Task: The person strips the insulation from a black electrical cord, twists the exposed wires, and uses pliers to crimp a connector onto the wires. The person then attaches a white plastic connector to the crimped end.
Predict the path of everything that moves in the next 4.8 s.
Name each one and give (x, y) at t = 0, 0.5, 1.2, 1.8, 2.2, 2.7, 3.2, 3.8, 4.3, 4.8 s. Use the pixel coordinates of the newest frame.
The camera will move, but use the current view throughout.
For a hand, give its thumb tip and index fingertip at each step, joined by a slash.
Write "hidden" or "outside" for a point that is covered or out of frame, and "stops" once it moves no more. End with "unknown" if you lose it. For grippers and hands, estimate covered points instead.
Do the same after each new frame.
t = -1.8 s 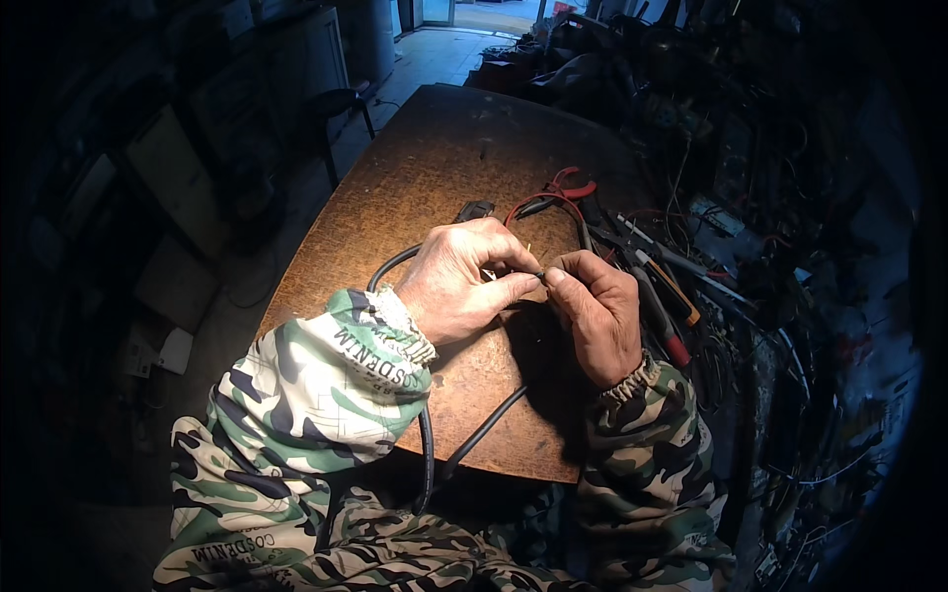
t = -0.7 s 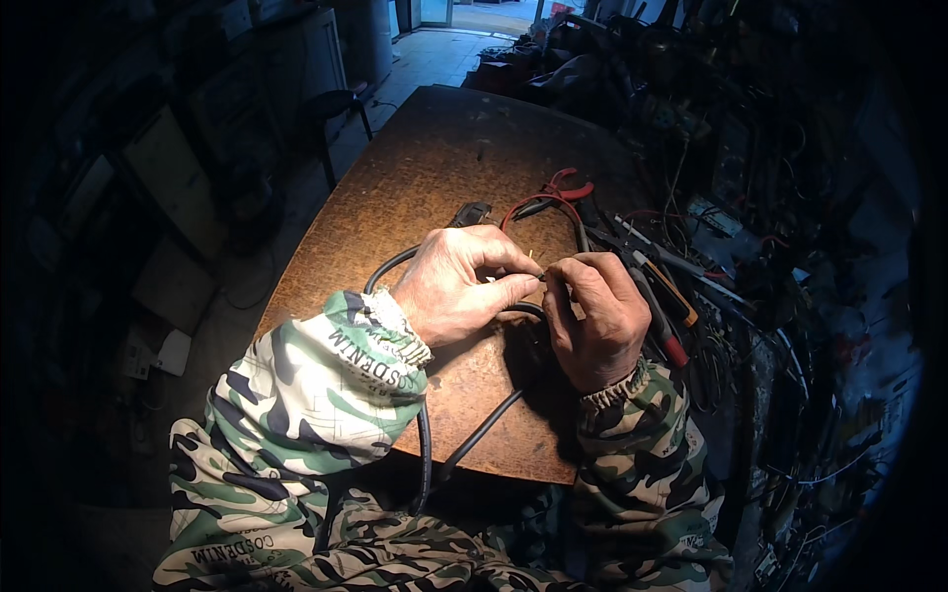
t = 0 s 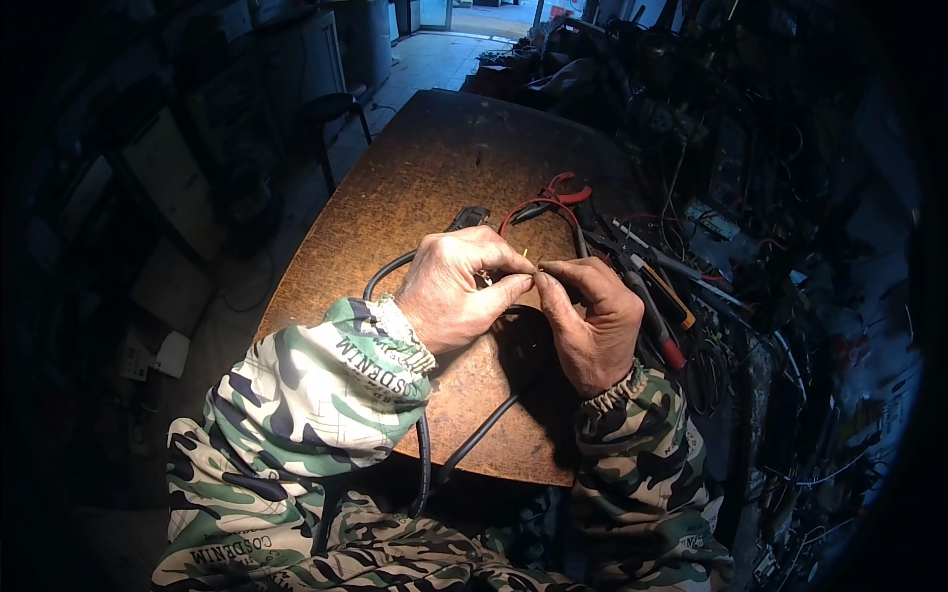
black power cord: (524, 311) (530, 316) (548, 307) (539, 318) (512, 308) (513, 309) (520, 309) (526, 312) stops
left hand: (524, 283)/(527, 271) (529, 287)/(533, 274) (529, 280)/(533, 276) (535, 297)/(538, 291) (519, 259)/(519, 255) (525, 272)/(524, 265) (521, 296)/(527, 285) (522, 301)/(525, 290) (523, 299)/(524, 292) (515, 300)/(514, 296)
right hand: (541, 280)/(544, 267) (549, 277)/(548, 273) (560, 272)/(551, 258) (550, 285)/(550, 282) (563, 324)/(566, 319) (542, 331)/(557, 323) (567, 282)/(558, 279) (557, 289)/(546, 283) (555, 293)/(546, 285) (547, 298)/(540, 288)

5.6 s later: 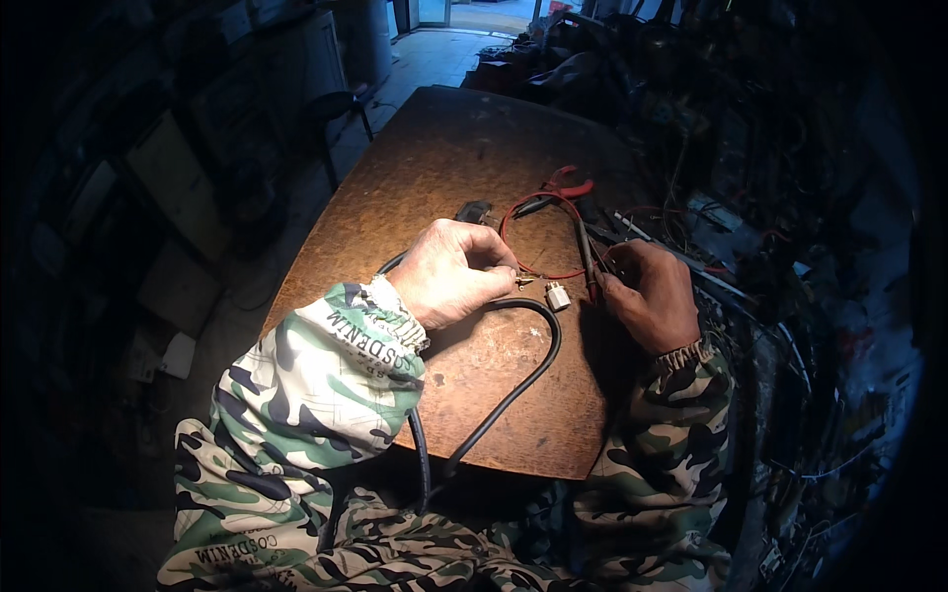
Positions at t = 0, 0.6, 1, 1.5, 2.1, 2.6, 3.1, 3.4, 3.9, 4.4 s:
black power cord: (518, 303) (506, 304) (509, 303) (508, 304) (511, 304) (510, 304) (506, 303) (510, 305) (505, 307) (497, 304)
wire stripper crimping pliers: (619, 240) (619, 240) (619, 240) (631, 253) (645, 239) (669, 221) (681, 246) (640, 223) (644, 228) (551, 238)
small brass crimp terminal: (526, 278) (509, 244) (511, 244) (504, 244) (511, 242) (511, 230) stops
left hand: (508, 274)/(507, 272) (493, 245)/(495, 244) (490, 245)/(491, 243) (484, 245)/(485, 241) (493, 245)/(495, 243) (491, 230)/(493, 232) (487, 231)/(489, 233) (493, 227)/(495, 228) (497, 231)/(497, 232) (490, 229)/(491, 228)
right hand: (601, 284)/(612, 252) (615, 296)/(651, 271) (626, 286)/(651, 280) (629, 282)/(649, 279) (652, 264)/(668, 259) (669, 262)/(662, 272) (699, 281)/(695, 299) (641, 262)/(629, 267) (669, 277)/(665, 309) (584, 289)/(585, 263)

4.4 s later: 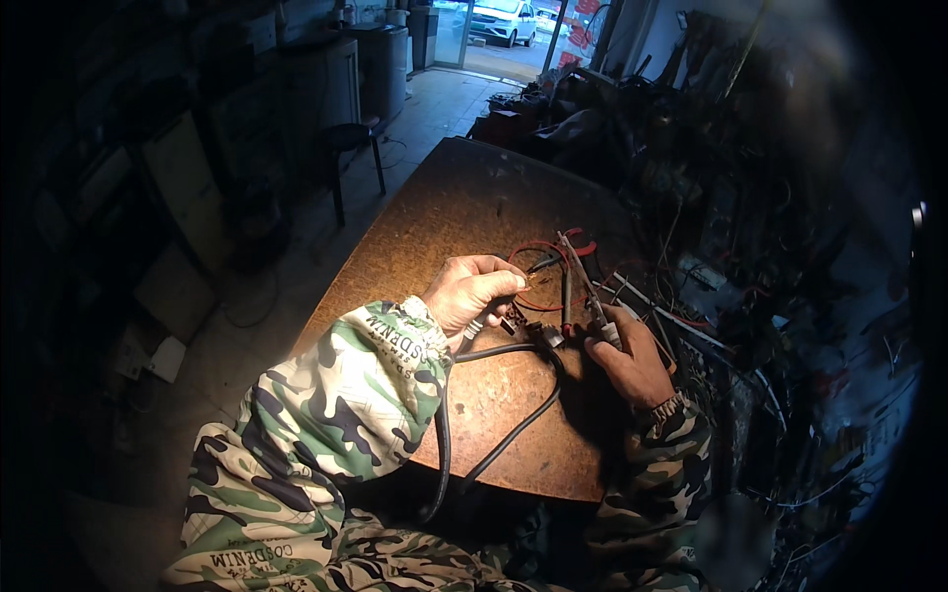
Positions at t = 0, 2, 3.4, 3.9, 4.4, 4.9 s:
wire stripper crimping pliers: (588, 293) (579, 323) stops
right hand: (594, 339)/(595, 318) (599, 362)/(605, 322) (595, 361)/(607, 341) (594, 363)/(607, 334) (591, 365)/(606, 341) (587, 368)/(605, 343)

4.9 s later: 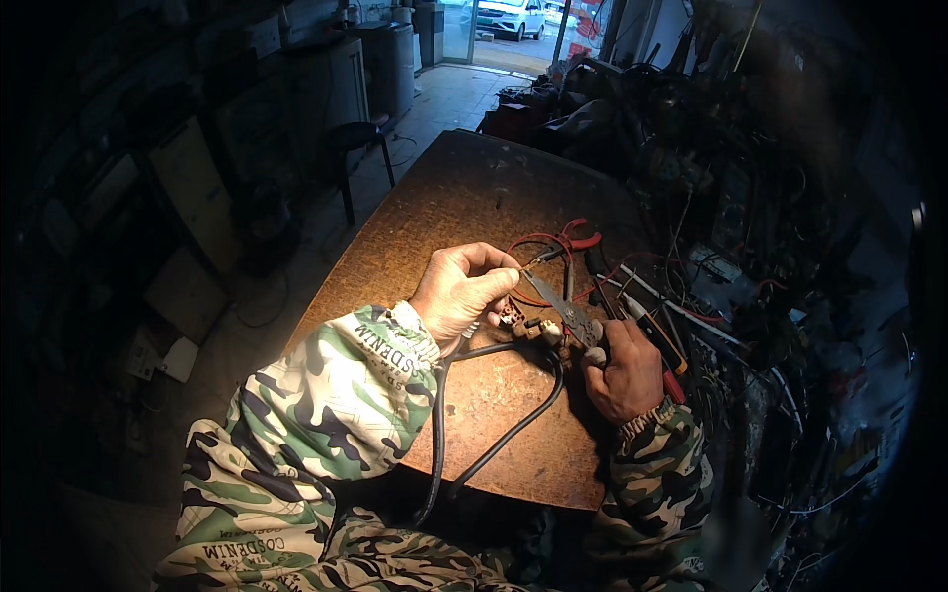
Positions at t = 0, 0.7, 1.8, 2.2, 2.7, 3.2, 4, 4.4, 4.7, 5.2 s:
small brass crimp terminal: (529, 265) (528, 265) (521, 269) (521, 271) (513, 267) stops
left hand: (516, 272)/(516, 271) (513, 278)/(513, 272) (507, 283)/(505, 279) (509, 285)/(505, 281) (506, 278)/(503, 272) (503, 279)/(500, 273) stops
right hand: (589, 365)/(607, 339) (588, 364)/(604, 339) (583, 358)/(603, 346) (583, 365)/(604, 349) (581, 371)/(602, 345) (577, 371)/(599, 353) stops

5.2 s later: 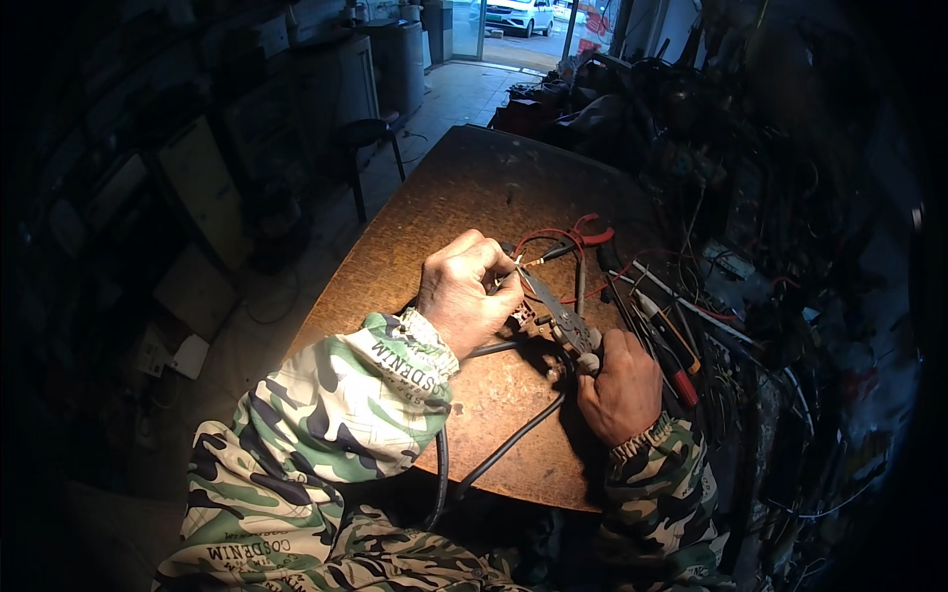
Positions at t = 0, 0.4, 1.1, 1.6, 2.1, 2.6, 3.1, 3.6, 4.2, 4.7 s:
black power cord: (512, 345) (512, 345) (513, 344) (517, 344) (525, 346) (534, 344) stops
wire stripper crimping pliers: (570, 326) (569, 326) (572, 326) (576, 319) (572, 316) (574, 312) (597, 295) (598, 296) (588, 310) (601, 290)
small brass crimp terminal: (521, 260) (520, 261) (526, 264) (536, 263) (548, 274) stops
left hand: (513, 275)/(503, 275) (514, 277)/(503, 275) (516, 279)/(508, 276) (522, 274)/(518, 272) (529, 294)/(531, 287) (534, 301)/(536, 290) (540, 305)/(542, 297) (537, 295)/(536, 289) (531, 288)/(531, 283) (536, 296)/(534, 288)
right hand: (587, 369)/(606, 353) (587, 367)/(605, 354) (591, 370)/(607, 354) (593, 367)/(612, 344) (594, 360)/(613, 326) (590, 365)/(621, 302) (602, 355)/(628, 299) (603, 354)/(624, 307) (598, 360)/(618, 311) (602, 354)/(638, 290)

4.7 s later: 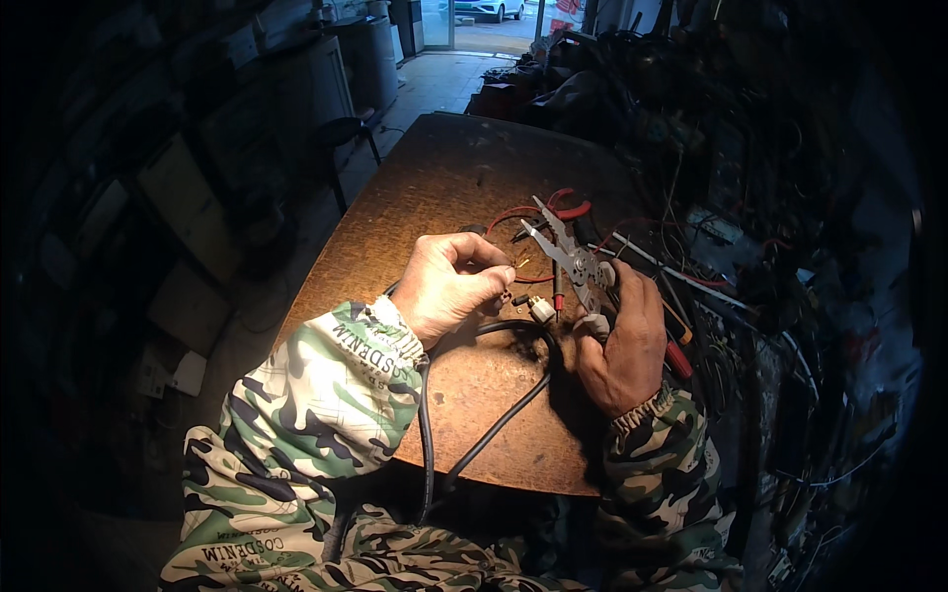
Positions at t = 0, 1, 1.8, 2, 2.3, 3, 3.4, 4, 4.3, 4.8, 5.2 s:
black power cord: (512, 324) (503, 426) (492, 432) stops
wire stripper crimping pliers: (579, 266) (540, 282) (529, 285) (529, 285) (530, 283) (530, 286) (525, 283) stops
left hand: (512, 278)/(509, 270) (535, 317)/(550, 298) (530, 316)/(541, 298) (532, 315)/(542, 302) (536, 315)/(545, 304) (534, 320)/(542, 312) (535, 314)/(541, 306) (529, 314)/(538, 293) (533, 320)/(543, 295) (528, 319)/(539, 297) (525, 318)/(537, 302)
right hand: (586, 331)/(618, 263) (559, 340)/(592, 273) (545, 344)/(572, 298) (543, 343)/(569, 312) (549, 338)/(571, 317) (549, 339)/(570, 318) (549, 332)/(571, 307) (542, 335)/(566, 302) (547, 334)/(566, 293) (545, 335)/(563, 295) (549, 331)/(566, 303)

